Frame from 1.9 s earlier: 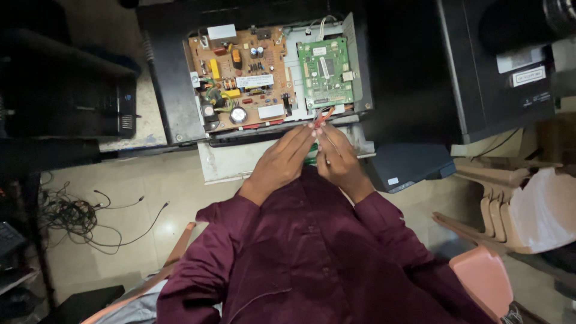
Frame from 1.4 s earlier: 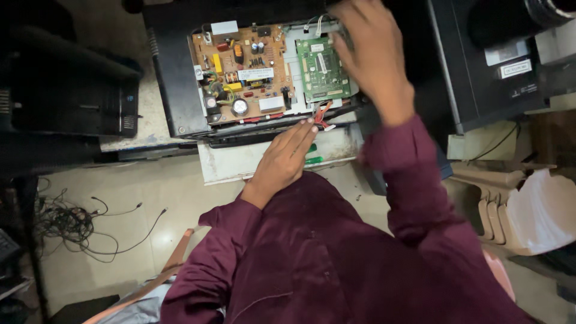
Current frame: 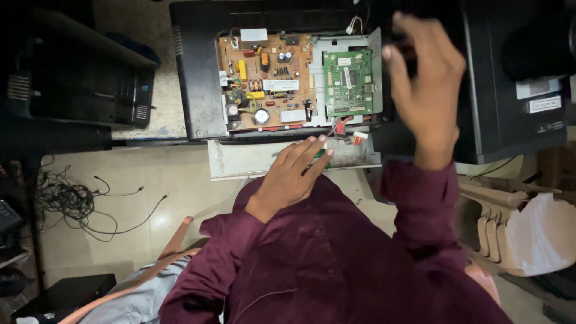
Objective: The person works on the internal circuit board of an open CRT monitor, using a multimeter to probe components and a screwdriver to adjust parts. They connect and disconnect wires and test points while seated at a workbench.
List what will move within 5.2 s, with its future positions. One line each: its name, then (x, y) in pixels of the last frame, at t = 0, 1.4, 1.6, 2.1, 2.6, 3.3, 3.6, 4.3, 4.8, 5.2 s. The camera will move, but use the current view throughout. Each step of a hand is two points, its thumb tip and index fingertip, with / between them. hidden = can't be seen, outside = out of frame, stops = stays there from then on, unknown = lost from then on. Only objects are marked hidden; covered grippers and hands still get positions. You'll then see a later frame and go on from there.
large green-handled screwdriver: (315, 154) (300, 154) (297, 158) (293, 163) (356, 185) (302, 177) (312, 164) (305, 162) stops
left hand: (313, 170)/(330, 150) (217, 105)/(215, 95) (217, 109)/(216, 96) (215, 112)/(214, 98) (217, 114)/(215, 100) (217, 115)/(213, 103) (214, 114)/(211, 100) (216, 113)/(211, 99) (219, 113)/(212, 100) (217, 116)/(207, 101)
right hand: (390, 51)/(398, 24) (313, 165)/(310, 159) (317, 163)/(310, 154) (311, 171)/(308, 161) (392, 176)/(402, 156) (323, 188)/(325, 181) (328, 168)/(325, 159) (311, 170)/(309, 161) (351, 225)/(338, 208) (218, 43)/(214, 31)

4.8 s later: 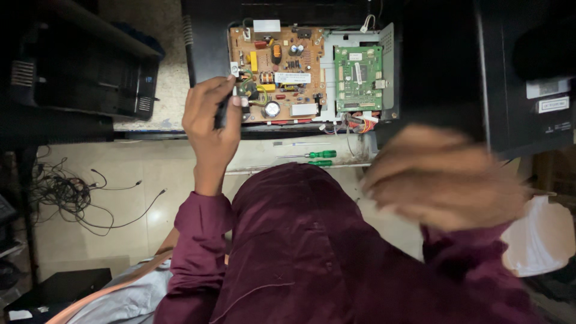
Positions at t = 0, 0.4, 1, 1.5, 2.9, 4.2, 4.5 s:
left hand: (237, 97)/(232, 83) (235, 100)/(226, 84) (231, 103)/(222, 86) (230, 103)/(223, 87) stops
right hand: (378, 211)/(367, 194) (249, 21)/(243, 10) (245, 28)/(233, 25) (245, 38)/(237, 32) (252, 45)/(230, 44) (249, 40)/(224, 43) (247, 33)/(224, 34)

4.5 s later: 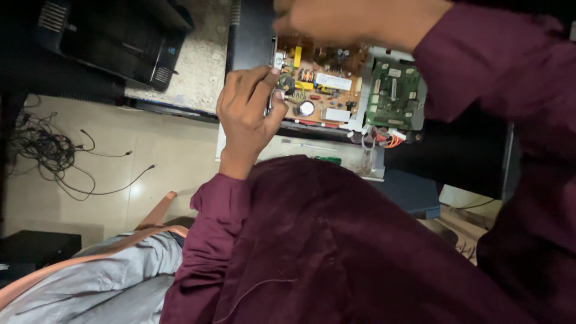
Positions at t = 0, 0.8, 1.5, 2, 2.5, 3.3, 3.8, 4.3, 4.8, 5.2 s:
left hand: (276, 94)/(275, 75) (278, 95)/(277, 76) (277, 95)/(276, 76) (276, 94)/(275, 74) (279, 95)/(278, 79) (312, 27)/(297, 7) (307, 26)/outside (315, 29)/outside (309, 31)/(300, 1) (317, 27)/outside
right hand: (307, 28)/(284, 23) (306, 37)/(287, 31) (294, 35)/(281, 28) (305, 37)/(289, 28) (336, 17)/(326, 7) (462, 180)/(462, 162) (354, 44)/(360, 31) (328, 28)/(332, 8) (330, 29)/(334, 12) (328, 27)/(332, 5)

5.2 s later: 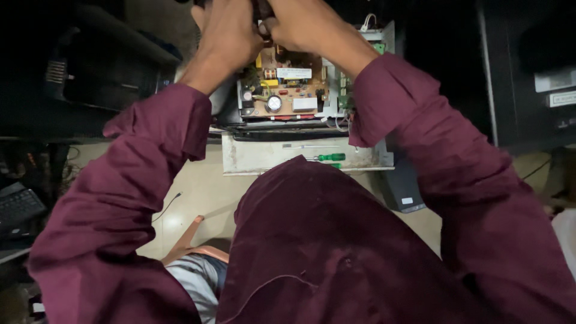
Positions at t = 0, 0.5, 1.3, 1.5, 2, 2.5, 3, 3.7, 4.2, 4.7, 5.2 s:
left hand: (260, 34)/(253, 6) (267, 40)/(250, 12) (255, 39)/(240, 13) (256, 37)/(245, 11) (258, 35)/(249, 9) (233, 26)/(228, 22) (215, 44)/(218, 26) (227, 52)/(191, 16) (220, 57)/(183, 18) (223, 55)/(175, 12) (222, 57)/(179, 16)
right hand: (265, 31)/(264, 10) (274, 33)/(270, 14) (273, 32)/(269, 13) (275, 32)/(269, 11) (271, 32)/(268, 12) (265, 22)/(266, 10) (245, 26)/(250, 24) (248, 35)/(254, 32) (250, 38)/(256, 36) stops

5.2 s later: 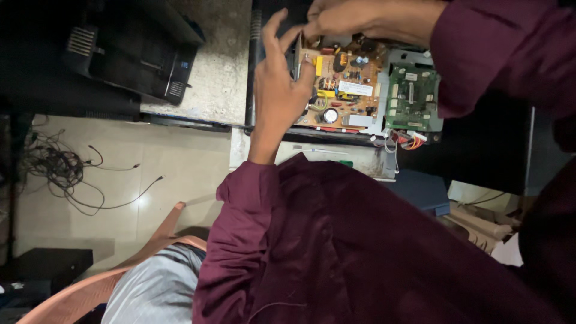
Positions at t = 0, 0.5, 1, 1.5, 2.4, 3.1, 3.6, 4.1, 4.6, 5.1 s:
left hand: (306, 57)/(281, 6) (308, 58)/(284, 8) (310, 55)/(288, 8) (312, 57)/(292, 13) (317, 37)/(315, 20) (328, 29)/(334, 22) (325, 29)/(335, 28) (322, 33)/(335, 30) (313, 34)/(328, 29) (361, 98)/(371, 92)
right hand: (316, 37)/(321, 35) (314, 35)/(320, 32) (316, 42)/(323, 40) (321, 36)/(329, 35) (467, 162)/(464, 145) (371, 189)/(371, 184) (374, 186)/(373, 180) (384, 83)/(387, 67) (366, 72)/(365, 44) (349, 182)/(350, 175)

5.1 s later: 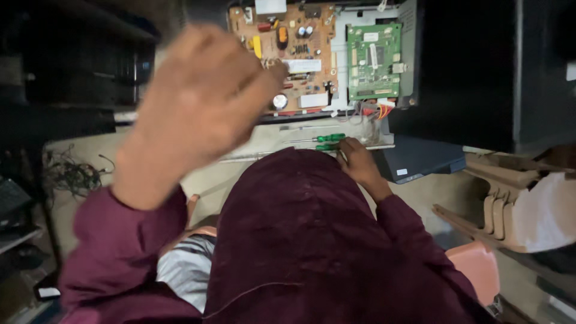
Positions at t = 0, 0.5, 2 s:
large green-handled screwdriver: (319, 139) (315, 136) outside
left hand: (264, 77)/(270, 69) (229, 144)/(230, 138) outside
right hand: (336, 156)/(336, 149) (335, 151)/(330, 142) outside

